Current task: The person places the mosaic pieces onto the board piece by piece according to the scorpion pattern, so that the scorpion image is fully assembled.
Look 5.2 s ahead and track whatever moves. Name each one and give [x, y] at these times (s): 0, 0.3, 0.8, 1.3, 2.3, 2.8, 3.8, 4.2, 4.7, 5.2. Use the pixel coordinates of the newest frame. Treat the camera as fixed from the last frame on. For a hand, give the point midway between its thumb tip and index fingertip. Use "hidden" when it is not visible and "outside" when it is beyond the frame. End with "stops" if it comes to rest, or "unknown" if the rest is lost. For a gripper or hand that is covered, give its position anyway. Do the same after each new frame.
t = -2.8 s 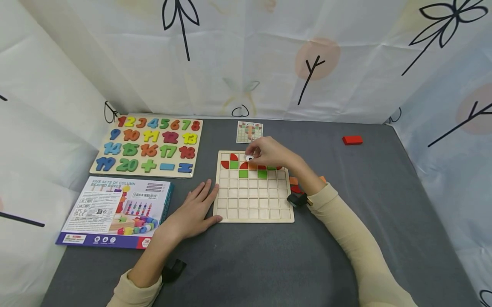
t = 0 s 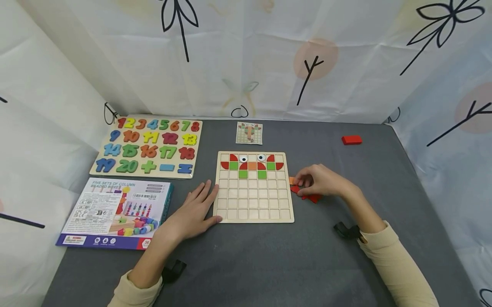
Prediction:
red quarter-circle mosaic piece: [295, 189] [295, 190] [296, 189] [300, 200] [299, 197] [280, 183] [261, 183] stops
right hand: [297, 191] [297, 193] [298, 191] [298, 187] [298, 199] [277, 188] [261, 184] [276, 186] [305, 193] [318, 189]

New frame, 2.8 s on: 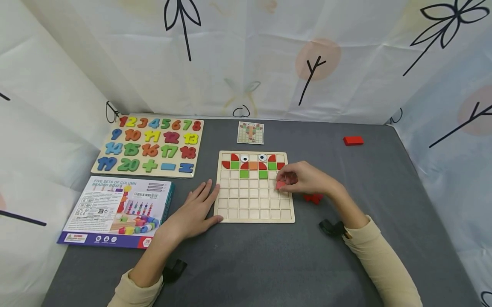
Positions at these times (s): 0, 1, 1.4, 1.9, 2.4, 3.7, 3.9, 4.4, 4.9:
red quarter-circle mosaic piece: [281, 183] [263, 183] stops
red quarter-circle mosaic piece: hidden hidden hidden hidden [318, 189] [297, 182] [289, 181] [258, 179] [244, 181]
right hand: [278, 188] [262, 184] [277, 186] [306, 193] [319, 189] [299, 185] [289, 184] [257, 179] [241, 181]

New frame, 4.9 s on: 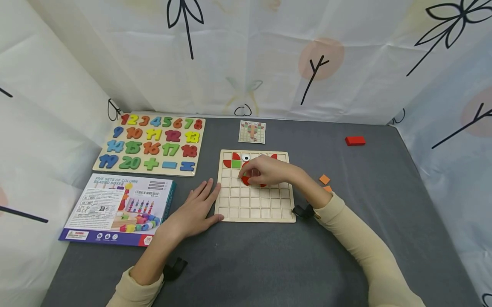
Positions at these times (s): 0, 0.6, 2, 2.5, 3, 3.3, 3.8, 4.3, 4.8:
orange square mosaic piece: hidden hidden hidden [296, 179] [292, 175] [275, 175] [257, 174] stops
right hand: [243, 181] [242, 182] [285, 180] [296, 181] [291, 177] [273, 177] [254, 176] [253, 176] [274, 178]

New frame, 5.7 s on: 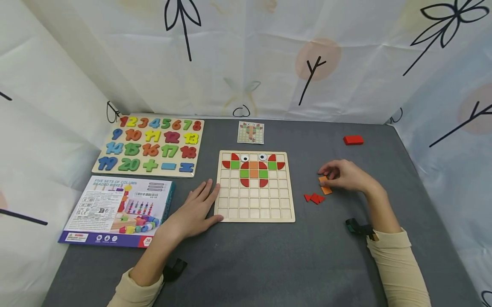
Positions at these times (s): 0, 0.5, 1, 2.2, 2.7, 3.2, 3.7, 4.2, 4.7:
orange square mosaic piece: [323, 180] [323, 177] [309, 176] [257, 182] stops
right hand: [320, 180] [321, 180] [308, 178] [254, 185] [252, 186] [273, 187] [314, 190] [325, 194] [325, 191]

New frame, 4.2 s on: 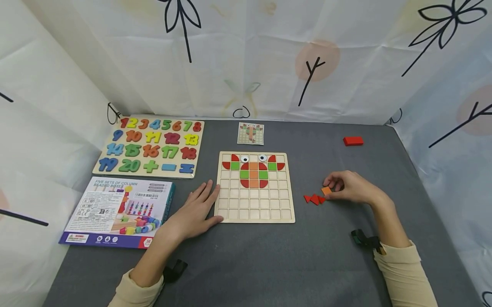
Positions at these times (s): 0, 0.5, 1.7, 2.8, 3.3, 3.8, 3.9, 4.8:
orange square mosaic piece: [327, 191] [326, 188] [268, 189] [254, 193] stops
right hand: [325, 194] [325, 192] [266, 191] [253, 194] [281, 191] [311, 200] stops

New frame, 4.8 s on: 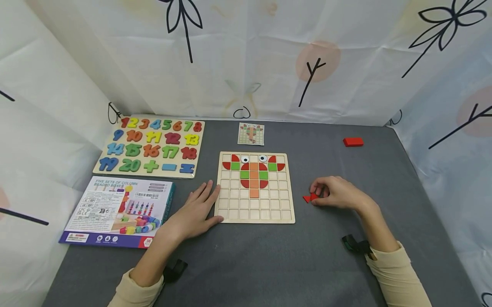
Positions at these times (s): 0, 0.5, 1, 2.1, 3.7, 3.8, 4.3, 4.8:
red quarter-circle mosaic piece: [314, 197] [315, 193] [299, 191] [255, 202] stops
right hand: [312, 200] [312, 197] [296, 195] [252, 203] [296, 199] [299, 199] [306, 203] [305, 202]

